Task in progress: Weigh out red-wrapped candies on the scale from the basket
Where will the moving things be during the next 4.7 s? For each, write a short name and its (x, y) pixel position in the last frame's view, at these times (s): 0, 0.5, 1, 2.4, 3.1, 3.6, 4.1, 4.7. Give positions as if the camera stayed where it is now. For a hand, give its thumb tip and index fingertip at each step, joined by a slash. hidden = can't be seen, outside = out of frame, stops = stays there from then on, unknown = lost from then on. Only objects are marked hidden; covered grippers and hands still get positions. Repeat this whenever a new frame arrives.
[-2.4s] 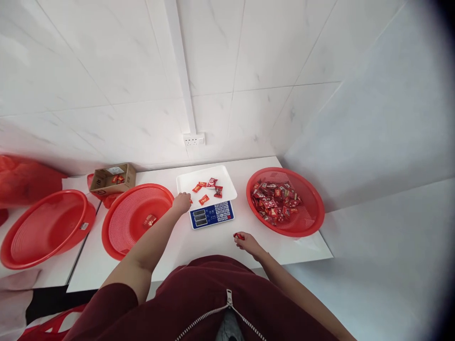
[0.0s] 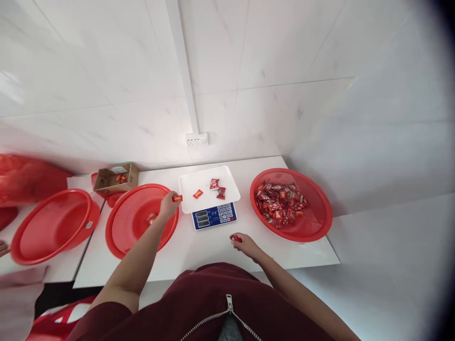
small orange-red candy: (198, 194) (202, 196) (160, 204) hidden hidden hidden hidden hidden
small red candy: (236, 238) (240, 244) (233, 239) (244, 214) hidden hidden hidden hidden
left hand: (179, 202)/(179, 197) (199, 199)/(202, 194) (160, 209)/(162, 203) (154, 216)/(142, 208) (227, 224)/(226, 213) (221, 226)/(222, 218) (224, 233)/(226, 227) (242, 212)/(241, 205)
right hand: (231, 244)/(229, 242) (235, 248)/(234, 247) (230, 245)/(228, 244) (238, 215)/(237, 214) (266, 219)/(266, 211) (283, 217)/(295, 202) (282, 216)/(283, 211) (244, 215)/(242, 211)

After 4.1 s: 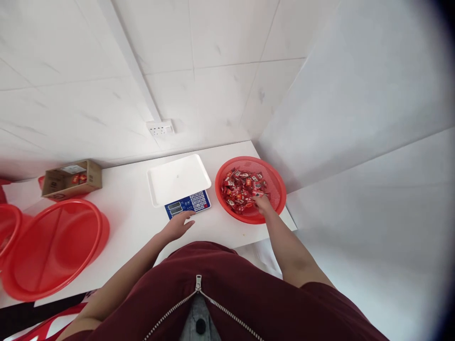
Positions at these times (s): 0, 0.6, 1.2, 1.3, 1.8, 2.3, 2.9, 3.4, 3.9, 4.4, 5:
red packet with yellow label: hidden (198, 196) (168, 190) (160, 193) stops
red packet with black print: hidden (216, 199) (206, 201) (204, 202) (194, 203) (176, 186) stops
left hand: (193, 221)/(196, 215) (204, 199)/(206, 192) (181, 190)/(174, 186) (186, 195)/(183, 191) (192, 202)/(189, 204) (191, 201)/(189, 201) (176, 185)/(173, 185) (182, 207)/(181, 207) (187, 207)/(187, 206) (186, 209)/(186, 208) (202, 207)/(202, 198)
right hand: (249, 197)/(250, 192) (207, 201)/(207, 198) (198, 204)/(201, 202) (196, 208)/(198, 203) (192, 206)/(195, 204) (200, 210)/(200, 198) unknown

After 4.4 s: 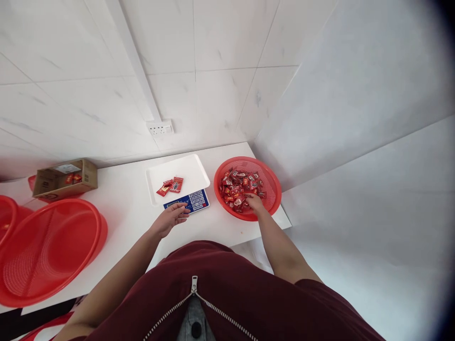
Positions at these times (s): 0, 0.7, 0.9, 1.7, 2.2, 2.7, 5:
red packet with white pattern: hidden (208, 206) (197, 209) (183, 182) stops
red and silver candy: hidden hidden hidden hidden (202, 207) (206, 206) (180, 190)
left hand: (187, 206)/(187, 205) (204, 204)/(203, 196) (197, 209)/(195, 203) (198, 204)/(197, 203) (198, 204)/(197, 201) (186, 200)/(183, 195) (173, 204)/(175, 201)
right hand: (244, 196)/(243, 193) (205, 197)/(203, 192) (201, 201)/(202, 197) (198, 205)/(199, 202) (196, 206)/(197, 209) (202, 206)/(202, 211) (236, 204)/(236, 199)

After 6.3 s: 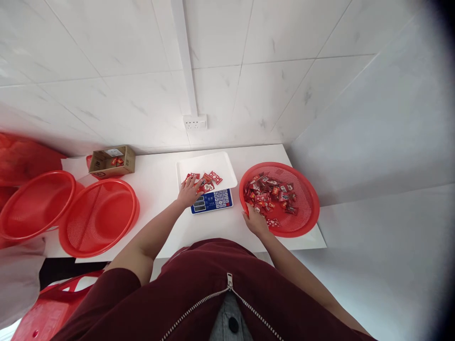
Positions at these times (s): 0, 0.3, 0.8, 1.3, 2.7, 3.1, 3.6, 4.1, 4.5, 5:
red packet with yellow label: (190, 183) (190, 183) (190, 183) (190, 181) (190, 179) (160, 184) (164, 195) stops
left hand: (203, 192)/(202, 181) (206, 189)/(205, 179) (218, 192)/(217, 180) (188, 187)/(189, 180) (192, 183)/(190, 178) (164, 186)/(158, 180) (195, 189)/(202, 185) (171, 190)/(179, 185) (194, 179)/(199, 175) (188, 188)/(190, 185)
right hand: (244, 211)/(246, 203) (244, 211)/(246, 203) (244, 212)/(246, 203) (244, 211)/(246, 203) (244, 211)/(246, 203) (244, 212)/(246, 204) (245, 212)/(247, 204) (307, 205)/(302, 193) (296, 202)/(283, 185) (337, 196)/(331, 177)

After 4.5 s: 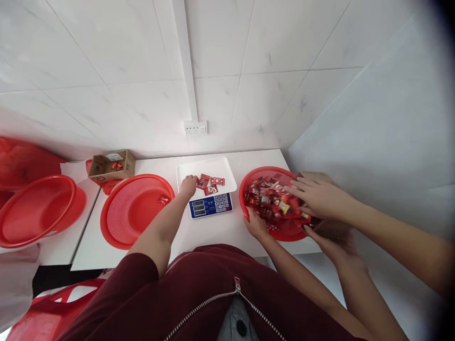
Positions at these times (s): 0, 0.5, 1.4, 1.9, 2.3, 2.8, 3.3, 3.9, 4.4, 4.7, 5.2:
red packet with black print: (204, 181) (204, 181) (204, 181) (200, 182) (149, 205) (135, 222) stops
red packet with white pattern: (218, 181) (218, 181) (218, 181) (214, 180) (218, 179) (151, 207) stops
red packet with white label: hidden hidden hidden hidden hidden hidden hidden (292, 189) (230, 199) (204, 192) (199, 183)
light red and white packet: hidden hidden hidden hidden hidden hidden hidden hidden (237, 190) (229, 193) (221, 194)
dark red lettered packet: hidden hidden hidden hidden hidden hidden hidden hidden hidden (224, 201) (213, 200)
left hand: (194, 183)/(199, 179) (189, 192)/(190, 189) (181, 187)/(180, 184) (200, 188)/(200, 179) (156, 203)/(152, 199) (174, 220)/(172, 215) (205, 212)/(206, 206) (223, 211)/(224, 207) (232, 207)/(230, 196) (207, 192)/(207, 190) (218, 202)/(217, 198)
right hand: (296, 206)/(283, 189) (335, 199)/(329, 181) (243, 215)/(248, 205) (215, 185)/(211, 177) (219, 182)/(215, 176) (193, 186)/(193, 174) (270, 210)/(275, 199) (286, 188)/(291, 184) (233, 190)/(233, 188) (223, 194)/(226, 192) (216, 193)/(217, 194)

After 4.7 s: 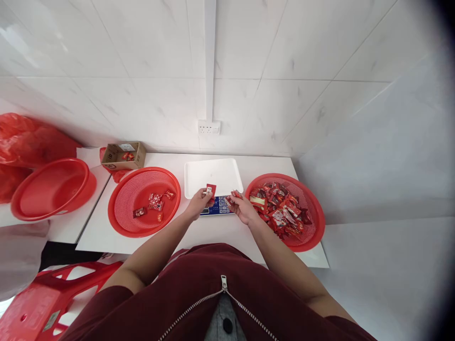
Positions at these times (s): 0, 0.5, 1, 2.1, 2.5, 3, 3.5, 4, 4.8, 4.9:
red packet with white label: (210, 190) (206, 181) stops
light red and white packet: (235, 195) (227, 195) (230, 191) (224, 173) stops
dark red lettered packet: (230, 202) (219, 199) (209, 197) (210, 200) (209, 202) (214, 211) (215, 201) (211, 187) stops
red and pale yellow packet: (257, 201) (257, 201) (257, 201) (263, 198) (242, 192) (220, 185) stops
left hand: (214, 191)/(213, 189) (224, 202)/(223, 198) (208, 198)/(208, 197) (207, 202)/(208, 200) (208, 204)/(207, 202) (213, 211)/(213, 208) (214, 198)/(209, 200) (223, 207)/(221, 202) (220, 208)/(216, 207) (220, 207)/(217, 206)
right hand: (229, 195)/(232, 193) (222, 193)/(223, 194) (225, 189)/(224, 192) (262, 199)/(265, 192) (241, 191)/(242, 188) (212, 208)/(211, 208) (221, 201)/(221, 201) (253, 208)/(251, 200) (271, 191)/(267, 191) (276, 190)/(272, 189)

